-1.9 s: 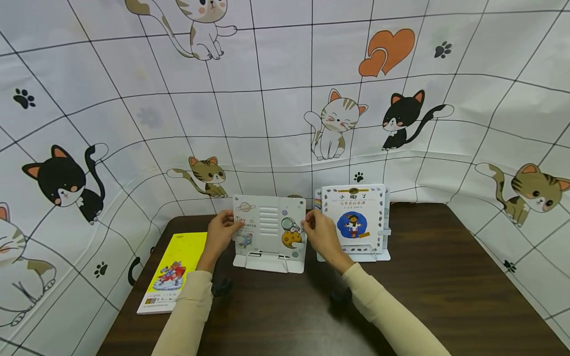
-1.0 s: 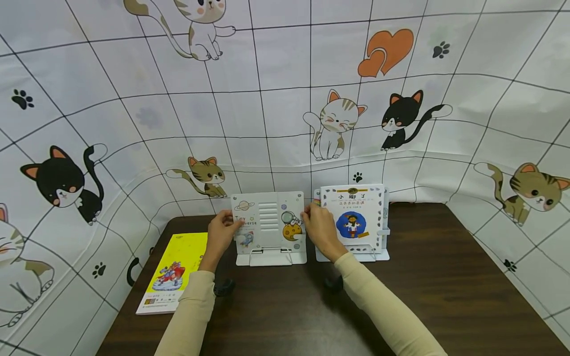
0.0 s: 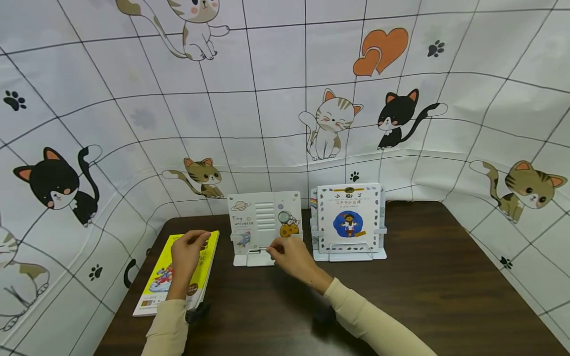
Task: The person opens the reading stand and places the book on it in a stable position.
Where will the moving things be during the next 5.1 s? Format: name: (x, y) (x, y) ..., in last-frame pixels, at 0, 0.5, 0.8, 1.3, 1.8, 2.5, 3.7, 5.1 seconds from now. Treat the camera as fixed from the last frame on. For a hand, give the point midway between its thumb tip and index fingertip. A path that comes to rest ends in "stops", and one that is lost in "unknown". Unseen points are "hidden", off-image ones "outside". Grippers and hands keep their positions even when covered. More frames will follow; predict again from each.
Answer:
yellow book: (171, 271) (171, 271) (171, 271) (182, 272) (185, 271) (184, 267) (196, 253) (238, 220)
left hand: (205, 231) (171, 246) (157, 259) (154, 265) (160, 260) (159, 254) (170, 241) (215, 218)
right hand: (264, 249) (232, 266) (222, 268) (212, 267) (213, 269) (215, 267) (224, 254) (270, 220)

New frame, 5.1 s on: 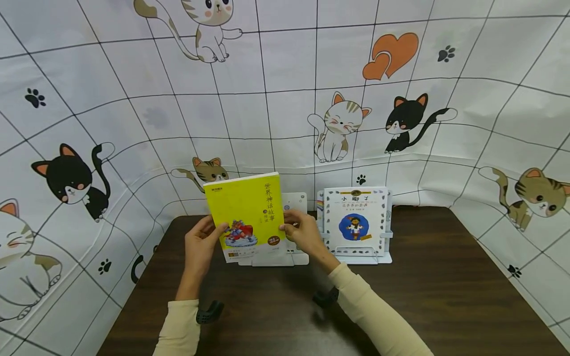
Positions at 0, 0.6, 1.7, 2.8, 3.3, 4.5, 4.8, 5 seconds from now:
yellow book: (248, 219) (263, 205) (265, 203) (260, 201) (268, 206) (271, 219) stops
left hand: (222, 217) (236, 203) (240, 201) (235, 200) (242, 202) (240, 214) stops
right hand: (276, 220) (289, 208) (291, 202) (291, 211) (295, 216) stops

